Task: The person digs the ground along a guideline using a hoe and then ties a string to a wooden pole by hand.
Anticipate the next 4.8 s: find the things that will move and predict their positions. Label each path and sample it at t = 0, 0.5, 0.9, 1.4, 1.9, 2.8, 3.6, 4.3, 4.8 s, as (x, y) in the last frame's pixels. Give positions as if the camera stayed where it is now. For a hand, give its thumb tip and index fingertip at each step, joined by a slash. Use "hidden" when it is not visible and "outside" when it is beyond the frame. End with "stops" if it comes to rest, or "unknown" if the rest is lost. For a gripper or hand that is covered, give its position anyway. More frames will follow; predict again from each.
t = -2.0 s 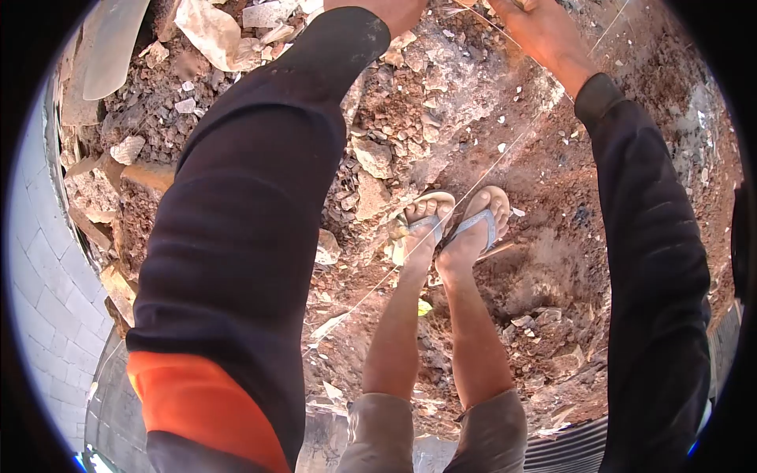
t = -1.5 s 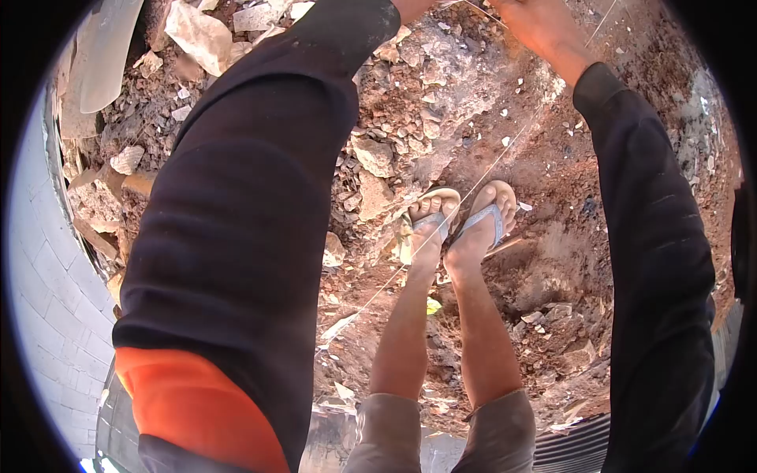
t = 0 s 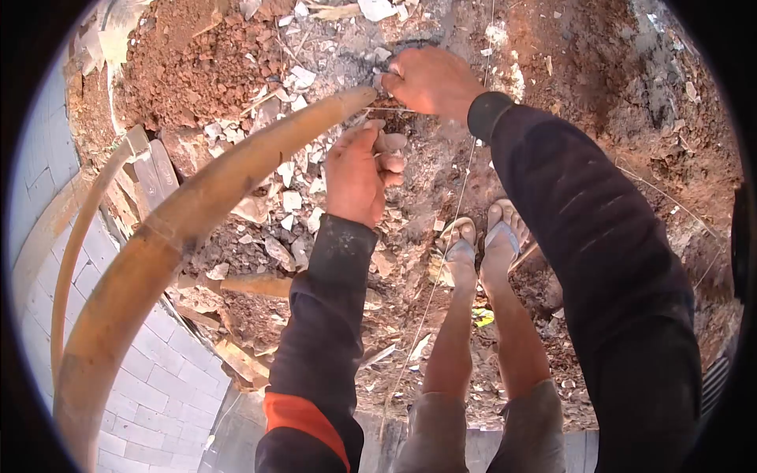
thin white string: (396, 110) (510, 113) (463, 100) (361, 94) (461, 100) (550, 136) (495, 130) (495, 123) (495, 124)
left hand: (371, 127)/(381, 125) (429, 134)/(422, 132) (421, 125)/(410, 118) (432, 132)/(422, 124) (429, 123)/(415, 119) (416, 127)/(423, 129) (351, 125)/(355, 131) (359, 115)/(351, 111) (350, 113)/(349, 103)
right hand: (388, 78)/(407, 81) (491, 228)/(504, 211) (491, 227)/(507, 212) (492, 226)/(507, 211) (493, 228)/(506, 212) (493, 230)/(508, 214) (378, 161)/(378, 146) (341, 168)/(349, 151) (373, 151)/(378, 150)

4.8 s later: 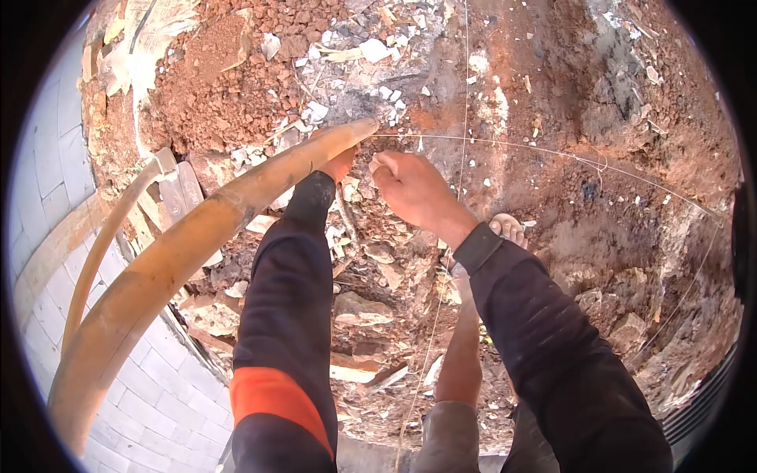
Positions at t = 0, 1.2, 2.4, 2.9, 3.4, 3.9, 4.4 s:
thin white string: (479, 141) (388, 136) (640, 197) (381, 123) (515, 139) (383, 125) (388, 125)
left hand: (357, 142)/(355, 134) (331, 127)/(328, 113) (363, 130)/(353, 125) (362, 142)/(363, 133) (374, 132)/(371, 141) stops
right hand: (378, 168)/(382, 168) (346, 111)/(348, 108) (374, 111)/(377, 114) (383, 113)/(384, 106) (390, 137)/(391, 131) (394, 134)/(401, 135) (377, 116)/(379, 114)

